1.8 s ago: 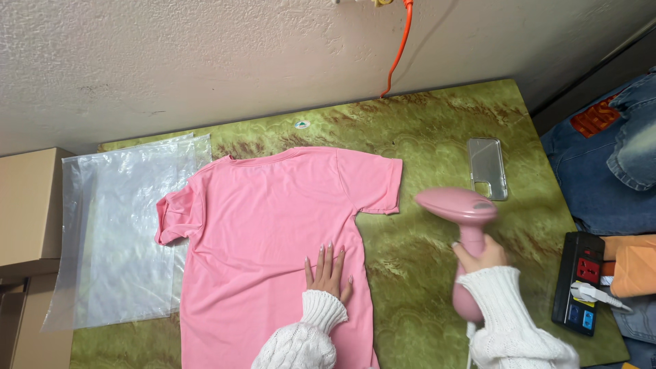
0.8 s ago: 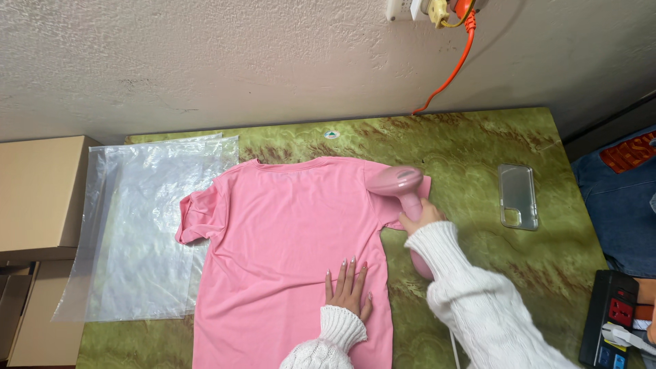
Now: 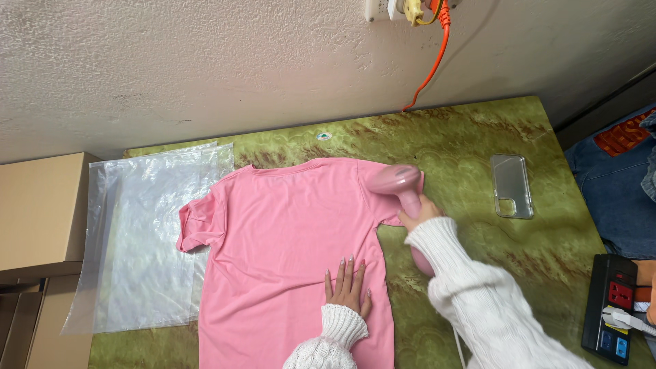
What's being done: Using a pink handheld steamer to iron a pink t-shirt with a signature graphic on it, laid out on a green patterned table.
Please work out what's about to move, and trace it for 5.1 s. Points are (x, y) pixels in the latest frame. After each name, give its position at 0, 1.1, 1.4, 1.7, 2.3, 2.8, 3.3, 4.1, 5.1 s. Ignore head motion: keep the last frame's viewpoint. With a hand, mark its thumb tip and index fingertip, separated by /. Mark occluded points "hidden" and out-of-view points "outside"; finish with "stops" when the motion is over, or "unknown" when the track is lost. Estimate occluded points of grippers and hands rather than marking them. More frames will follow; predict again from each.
pink handheld steamer: (408, 197) (421, 233) (405, 211) (402, 203) (398, 194) (418, 230) (397, 187) (422, 200) (442, 208)
right hand: (399, 214)/(414, 209) (414, 251)/(425, 250) (399, 226)/(410, 223) (393, 218)/(406, 214) (391, 208)/(404, 204) (412, 249)/(422, 245) (389, 202)/(405, 200) (415, 216)/(426, 214) (432, 223)/(444, 221)

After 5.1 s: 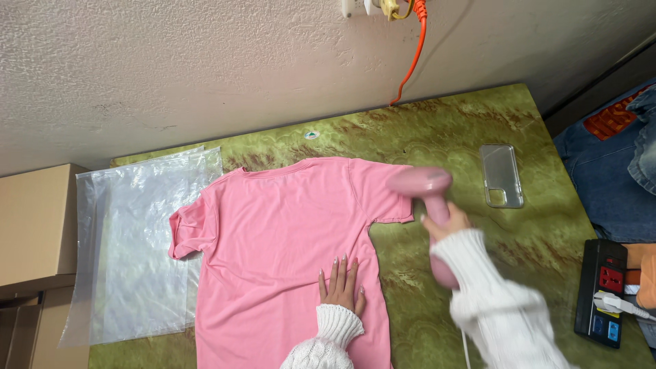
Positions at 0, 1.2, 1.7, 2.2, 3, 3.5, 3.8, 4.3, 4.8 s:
pink handheld steamer: (434, 202) (390, 201) (442, 258) (533, 283) (526, 302) (419, 306) (404, 299) (366, 276) (342, 253)
pink t-shirt: (288, 260) (288, 260) (288, 260) (313, 265) (382, 252) (375, 246) (370, 229) (372, 224) (377, 237)
left hand: (360, 288)/(356, 260) (362, 289)/(356, 261) (363, 272)/(350, 260) (400, 227)/(394, 232) (235, 219)/(237, 237) (250, 219)/(233, 209) (243, 212)/(245, 207) (241, 207)/(242, 205) (257, 223)/(254, 210)
right hand: (424, 217)/(437, 214) (383, 216)/(394, 210) (430, 273)/(439, 261) (511, 297)/(523, 298) (496, 323)/(507, 306) (395, 319)/(410, 320) (382, 310)/(400, 306) (351, 290)/(362, 289) (328, 273)/(346, 254)

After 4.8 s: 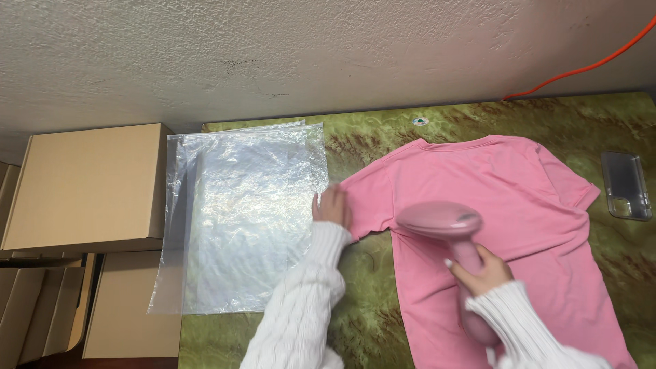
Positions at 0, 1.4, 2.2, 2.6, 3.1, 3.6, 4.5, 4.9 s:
pink handheld steamer: (460, 246) (388, 210) (398, 225) (405, 204) (415, 232) (397, 208) (407, 241) (388, 199)
left hand: (347, 206)/(343, 193) (350, 229)/(338, 206) (345, 230)/(338, 206) (346, 230)/(338, 205) (347, 230)/(338, 206) (348, 230)/(339, 206) (344, 231)/(334, 206) (346, 232)/(341, 206)
right hand: (448, 265)/(460, 248) (384, 230)/(394, 211) (392, 245)/(405, 228) (397, 223)/(410, 207) (407, 255)/(419, 236) (389, 228)/(402, 213) (400, 264)/(412, 245) (382, 218)/(394, 201)

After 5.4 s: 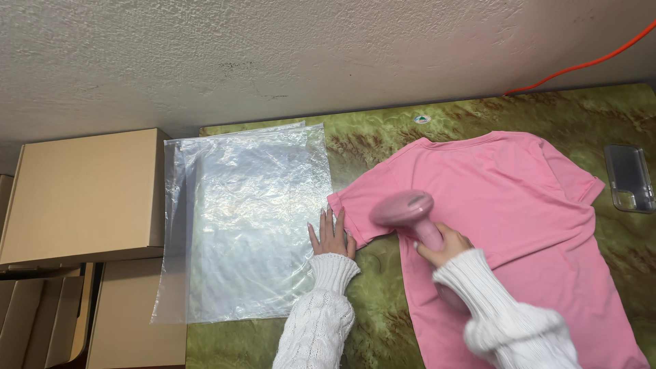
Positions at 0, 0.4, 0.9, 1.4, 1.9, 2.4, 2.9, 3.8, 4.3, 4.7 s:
pink handheld steamer: (422, 229) (404, 197) (392, 219) (406, 249) (430, 267) outside outside outside stops
pink t-shirt: (498, 234) (498, 234) (498, 234) (498, 234) (498, 234) (498, 234) (491, 258) (456, 244) (458, 239) (450, 227)
left hand: (348, 235)/(342, 209) (348, 235)/(343, 211) (347, 235)/(342, 211) (346, 235)/(341, 211) (341, 234)/(335, 208) (374, 253)/(356, 229) (382, 218)/(363, 224) (354, 206)/(345, 223) (368, 210)/(349, 229) (357, 201)/(347, 198)
right hand: (415, 249)/(428, 231) (398, 217)/(411, 199) (386, 239)/(398, 222) (401, 269)/(411, 249) (424, 294)/(437, 274) (638, 308)/(652, 312) outside (518, 193)/(529, 201) (531, 185)/(542, 194) (520, 162)/(546, 143)

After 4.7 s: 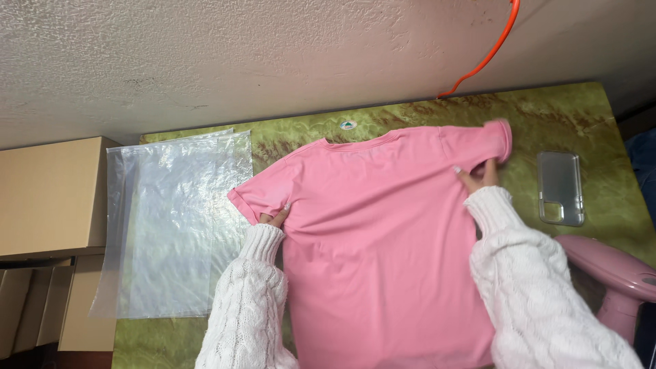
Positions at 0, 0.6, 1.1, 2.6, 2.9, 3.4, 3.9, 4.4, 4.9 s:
left hand: (287, 208)/(281, 204) (283, 174)/(274, 180) (299, 300)/(295, 309) (305, 334)/(294, 327) (371, 283)/(364, 253) (347, 252)/(336, 230) (341, 170)/(337, 152) (346, 212)/(332, 185) (364, 244)/(346, 216)
right hand: (458, 169)/(489, 149) (470, 183)/(507, 160) (472, 292)/(477, 300) (503, 334)/(508, 336) (408, 272)/(415, 246) (393, 263)/(401, 237) (386, 275)/(386, 246) (405, 209)/(419, 183) (373, 239)/(385, 213)

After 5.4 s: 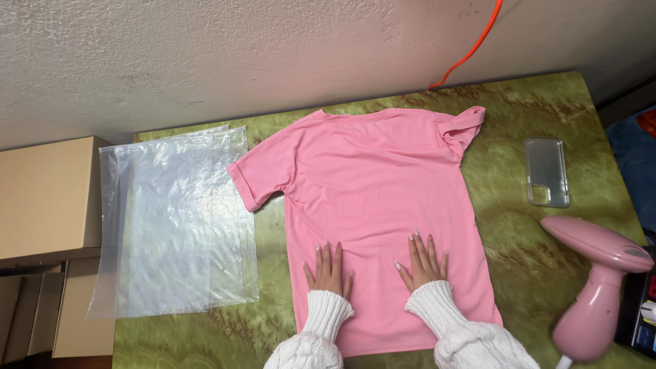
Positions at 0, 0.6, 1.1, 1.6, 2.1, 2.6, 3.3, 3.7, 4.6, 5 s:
pink handheld steamer: (605, 277) (605, 277) (593, 264) (465, 285) (470, 295) (474, 294) (464, 299) (459, 291) (440, 236) (430, 209)
left hand: (350, 270)/(338, 244) (338, 296)/(310, 271) (321, 319)/(308, 294) (302, 201)/(294, 175) (284, 166)/(279, 170) (344, 154)/(344, 141) (348, 128)/(341, 130) (405, 183)/(422, 174) (415, 181)/(428, 161) (318, 255)/(307, 234)
right hand: (397, 264)/(411, 236) (570, 291)/(647, 298) (568, 274)/(587, 280) (457, 307)/(469, 301) (461, 317)/(480, 293) (464, 319)/(484, 302) (454, 324)/(474, 311) (448, 314)/(469, 300) unknown

